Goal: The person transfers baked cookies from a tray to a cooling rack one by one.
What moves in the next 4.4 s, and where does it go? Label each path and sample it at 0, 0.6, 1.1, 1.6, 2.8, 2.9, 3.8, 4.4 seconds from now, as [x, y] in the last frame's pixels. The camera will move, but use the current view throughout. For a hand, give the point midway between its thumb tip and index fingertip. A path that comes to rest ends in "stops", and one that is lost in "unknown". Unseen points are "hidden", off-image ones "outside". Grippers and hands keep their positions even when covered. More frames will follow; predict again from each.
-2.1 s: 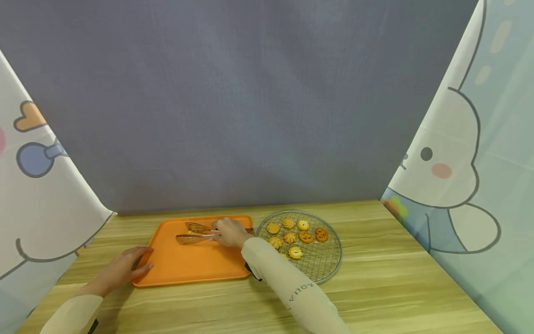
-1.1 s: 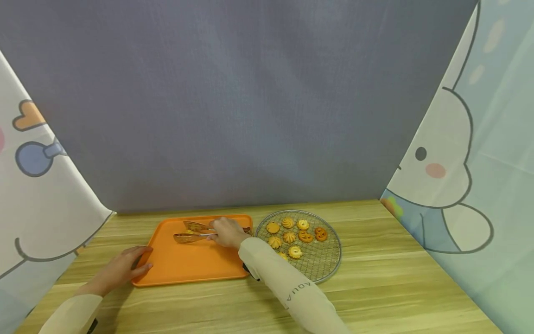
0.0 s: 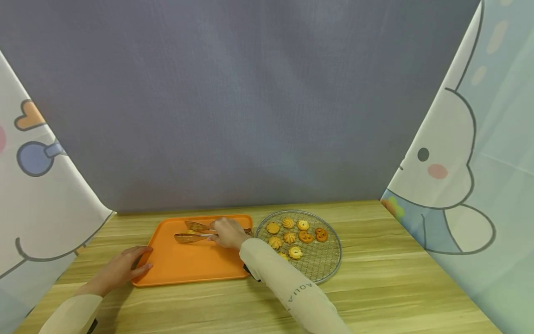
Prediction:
metal tongs: [212, 232] [214, 232] [215, 232] [218, 231] [220, 232] [220, 232] [221, 232] [225, 228]
right hand: [203, 240] [204, 239] [206, 239] [208, 238] [208, 236] [208, 236] [211, 238] [214, 236]

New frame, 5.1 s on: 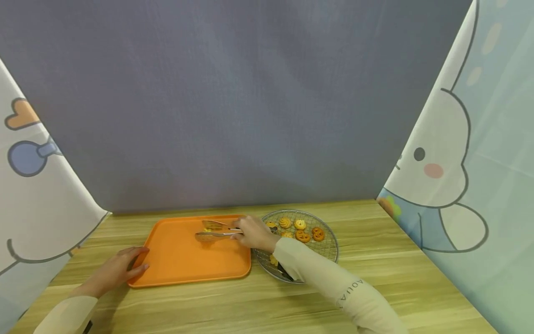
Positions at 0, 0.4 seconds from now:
metal tongs: [234, 230] [246, 232]
yellow swirl cookie: [209, 230] [219, 233]
right hand: [226, 237] [238, 239]

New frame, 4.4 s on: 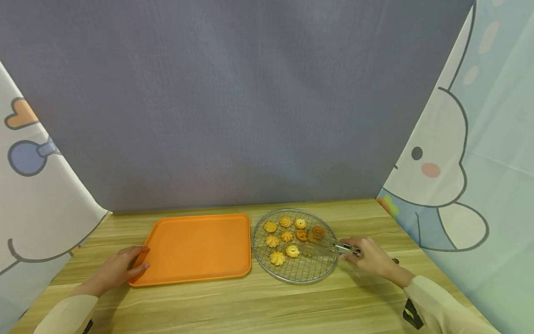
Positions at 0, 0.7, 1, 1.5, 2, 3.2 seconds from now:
metal tongs: [345, 248] [351, 234] [355, 229] [359, 229] stops
right hand: [344, 254] [347, 237] [353, 232] [360, 230] [363, 235] [363, 237]

